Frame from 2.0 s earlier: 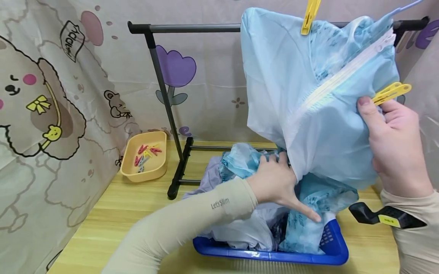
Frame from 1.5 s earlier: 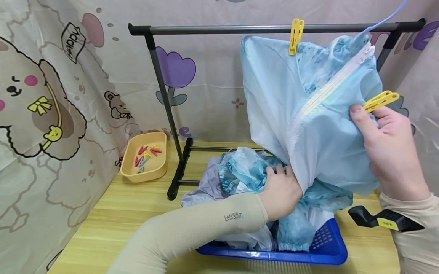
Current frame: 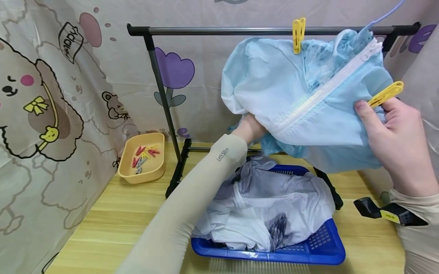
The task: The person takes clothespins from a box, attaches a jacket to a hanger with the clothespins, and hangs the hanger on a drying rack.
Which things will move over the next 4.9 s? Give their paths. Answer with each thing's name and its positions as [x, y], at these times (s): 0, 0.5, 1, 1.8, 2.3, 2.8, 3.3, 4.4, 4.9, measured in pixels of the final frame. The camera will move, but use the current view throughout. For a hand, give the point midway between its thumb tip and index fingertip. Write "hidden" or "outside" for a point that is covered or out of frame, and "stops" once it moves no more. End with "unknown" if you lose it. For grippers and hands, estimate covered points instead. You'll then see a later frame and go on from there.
light blue jacket on a hanger with yellow clothespins: [312, 103] [311, 117] [318, 123] [319, 125] [320, 127] [321, 126] [323, 121] [320, 126] [321, 125]
right hand: [360, 104] [355, 112] [354, 112] [355, 111] [353, 110] [355, 108] [362, 100] [356, 101] [356, 101]

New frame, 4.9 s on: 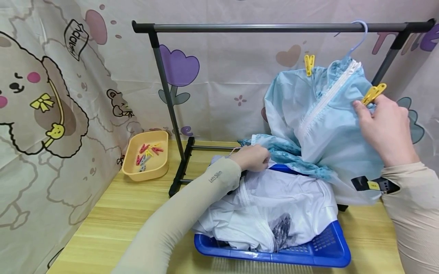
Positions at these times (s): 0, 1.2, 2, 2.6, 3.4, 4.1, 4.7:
left hand: [263, 167] [259, 163] [250, 156] [237, 154] [224, 159] [217, 166] [213, 170]
right hand: [364, 103] [371, 105] [373, 107] [378, 107] [362, 115] [311, 139] [286, 159]

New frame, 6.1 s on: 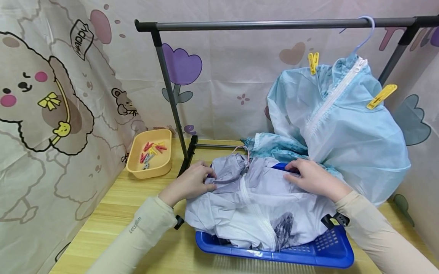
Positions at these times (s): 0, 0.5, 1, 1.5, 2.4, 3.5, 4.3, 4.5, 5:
gray-lavender jacket on a pink hanger: [261, 203] [259, 204] [253, 205] [251, 206] [251, 203] [254, 199] stops
left hand: [211, 186] [208, 188] [202, 190] [201, 190] [199, 179] [205, 170] [208, 169] [208, 168] [215, 173]
right hand: [281, 174] [279, 178] [277, 178] [279, 177] [286, 173] [305, 162] [316, 170] [323, 174] [312, 179]

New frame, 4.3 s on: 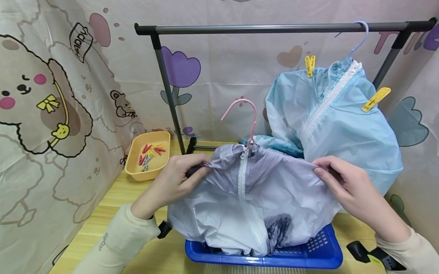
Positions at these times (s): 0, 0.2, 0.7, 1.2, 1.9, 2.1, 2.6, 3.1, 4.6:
left hand: [207, 170] [206, 170] [213, 174] [207, 171] [158, 143] [153, 148] [147, 157] [146, 164] [141, 171]
right hand: [313, 171] [320, 175] [309, 180] [316, 176] stops

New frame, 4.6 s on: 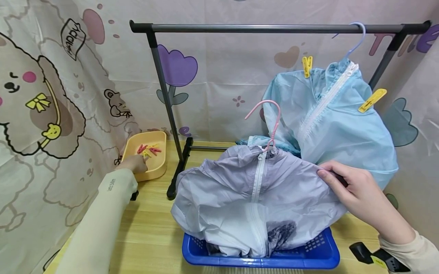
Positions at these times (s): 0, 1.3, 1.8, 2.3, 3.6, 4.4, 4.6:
gray clothespin: hidden [148, 155] [152, 151] [159, 150] [182, 143] [193, 145] [199, 149]
left hand: [136, 171] [146, 161] [151, 155] [156, 151] [175, 143] [182, 147] [185, 150]

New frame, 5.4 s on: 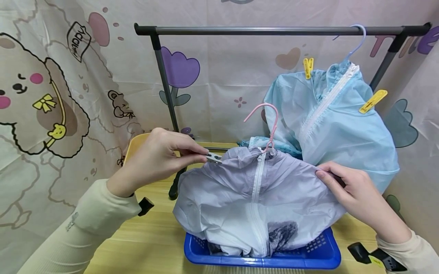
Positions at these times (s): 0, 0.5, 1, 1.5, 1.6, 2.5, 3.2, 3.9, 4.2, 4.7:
gray clothespin: [213, 158] [221, 160] stops
left hand: [200, 160] [209, 162] [214, 165] [216, 166] [217, 167] [220, 164] [194, 140] [170, 134] [159, 135] [147, 143]

